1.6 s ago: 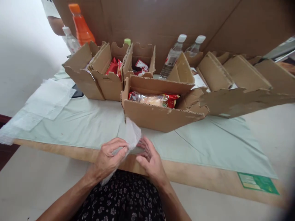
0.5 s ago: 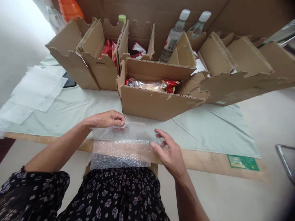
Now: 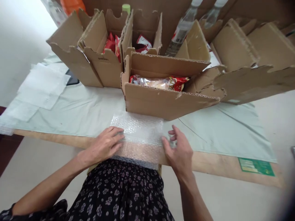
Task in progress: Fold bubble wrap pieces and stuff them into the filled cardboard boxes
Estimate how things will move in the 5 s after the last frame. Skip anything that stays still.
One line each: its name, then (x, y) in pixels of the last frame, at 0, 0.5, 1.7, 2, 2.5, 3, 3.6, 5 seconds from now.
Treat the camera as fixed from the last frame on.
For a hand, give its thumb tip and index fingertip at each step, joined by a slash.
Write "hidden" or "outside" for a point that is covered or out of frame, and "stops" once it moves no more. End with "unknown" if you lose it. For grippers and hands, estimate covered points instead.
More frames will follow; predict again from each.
bubble wrap sheet: (137, 140) (135, 141) (140, 153) (142, 157) (142, 145) (143, 141) (140, 139) (191, 140)
left hand: (120, 143)/(126, 140) (119, 151)/(124, 140) (127, 126)/(131, 127) (132, 147)/(142, 142) (132, 159)/(137, 158) (132, 152)/(135, 138) (131, 145)/(134, 141) (149, 135)/(150, 114)
right hand: (164, 137)/(170, 125) (159, 162)/(146, 156) (148, 169)/(149, 153) (149, 169)/(150, 173) (159, 172)/(162, 160) (147, 162)/(148, 154) (149, 145)/(146, 140) (208, 135)/(203, 132)

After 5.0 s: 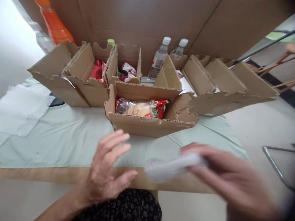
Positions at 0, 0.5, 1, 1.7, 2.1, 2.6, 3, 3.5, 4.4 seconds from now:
bubble wrap sheet: (174, 166) (178, 168) (183, 171) (183, 171) (183, 171) (183, 171) (183, 171) hidden hidden
cardboard box with rice cracker pack: (145, 114) (148, 115) (147, 108) (95, 124) (155, 145) (168, 137) (169, 120) (157, 95) (154, 70)
cardboard box with maroon and white pouch: (125, 66) (125, 66) (125, 66) (125, 66) (125, 66) (125, 66) (125, 66) (125, 66) (122, 77)
left hand: (133, 164)/(132, 144) (120, 131)/(131, 129) (122, 131)/(111, 107) (86, 157)/(66, 134) (119, 158)/(111, 134) (145, 143)/(134, 119) (158, 158)/(150, 130) (142, 120)/(138, 108) (143, 117)/(137, 106)

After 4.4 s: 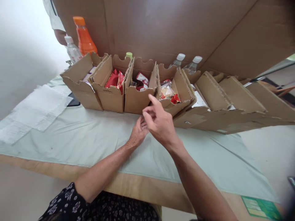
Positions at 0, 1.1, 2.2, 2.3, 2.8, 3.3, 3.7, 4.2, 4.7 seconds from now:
cardboard box with maroon and white pouch: (140, 88) (173, 156) (170, 126) stops
bubble wrap sheet: (42, 107) (42, 107) (42, 107) (42, 107) (47, 106) (105, 163) (105, 176) (115, 186) (117, 176)
left hand: (153, 126)/(147, 115) (131, 162)/(126, 140) (58, 127)/(59, 126) (59, 126)/(58, 123) (59, 121)/(54, 123) (94, 189)/(100, 193) (93, 202)/(101, 206) (90, 183)/(91, 186) (94, 172)/(91, 163)
right hand: (146, 112)/(146, 96) (176, 176)/(178, 163) (171, 156)/(169, 152) (171, 156)/(169, 153) (173, 156)/(170, 153) (144, 176)/(142, 162) (134, 185)/(126, 183) (139, 187)/(137, 185) (138, 165)/(143, 156)

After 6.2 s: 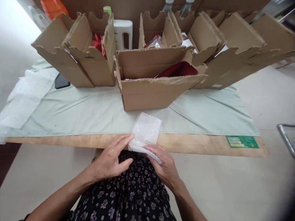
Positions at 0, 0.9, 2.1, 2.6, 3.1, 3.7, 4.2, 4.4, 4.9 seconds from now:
cardboard box with maroon and white pouch: (157, 80) (157, 80) (157, 80) (157, 80) (154, 85) (157, 91) (156, 80) (157, 80) (162, 104)
bubble wrap sheet: (146, 135) (145, 130) (152, 131) (191, 71) (169, 85) (149, 95) (162, 80) stops
left hand: (129, 155)/(134, 135) (134, 144)/(145, 134) (139, 136)/(140, 121) (135, 125)/(140, 118) (136, 124)/(140, 118) (137, 125)/(143, 121) (124, 114)/(119, 99) (137, 106)/(125, 85) (129, 134)/(120, 112)
right hand: (149, 153)/(143, 148) (153, 143)/(145, 138) (164, 135)/(161, 126) (206, 59)/(202, 57) (180, 78)/(177, 82) (155, 91)/(154, 96) (232, 79)/(228, 78) (172, 96)/(176, 90) (172, 130)/(175, 126)

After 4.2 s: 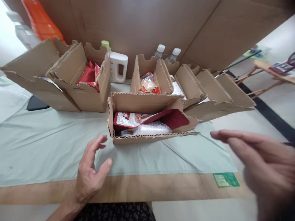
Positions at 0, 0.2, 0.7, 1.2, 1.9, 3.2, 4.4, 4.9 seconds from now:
cardboard box with maroon and white pouch: (148, 120) (150, 120) (155, 153) (120, 147) (97, 128) (121, 73) stops
cardboard box with red snack bags: (85, 79) (85, 79) (85, 79) (85, 79) (85, 79) (85, 79) (112, 166) (126, 136)
left hand: (110, 156)/(106, 137) (127, 147)/(115, 121) (115, 189)/(107, 155) (102, 194)/(82, 165) (109, 191)/(85, 167) (107, 157)/(112, 145) (80, 185)/(64, 163) (95, 166)/(82, 146)
right hand: (220, 140)/(214, 135) (164, 138)/(167, 128) (165, 180)/(167, 172) (148, 162)/(148, 141) (126, 121)/(131, 101) (126, 122)/(123, 121) (156, 211)/(167, 166) (142, 162)/(144, 149)

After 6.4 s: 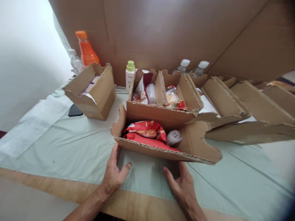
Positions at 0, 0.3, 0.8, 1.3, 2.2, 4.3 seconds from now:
cardboard box with red snack bags: (159, 136) (164, 134) (158, 134) (154, 136) (171, 167) (111, 129)
left hand: (127, 161)/(118, 142) (127, 161)/(120, 139) (125, 159)/(117, 141) (121, 155)/(110, 137) (120, 181)/(113, 160) (78, 150)/(93, 150)
right hand: (166, 165)/(169, 157) (165, 162)/(169, 158) (165, 164)/(169, 161) (168, 165)/(173, 152) (172, 188)/(172, 174) (122, 172)/(124, 154)

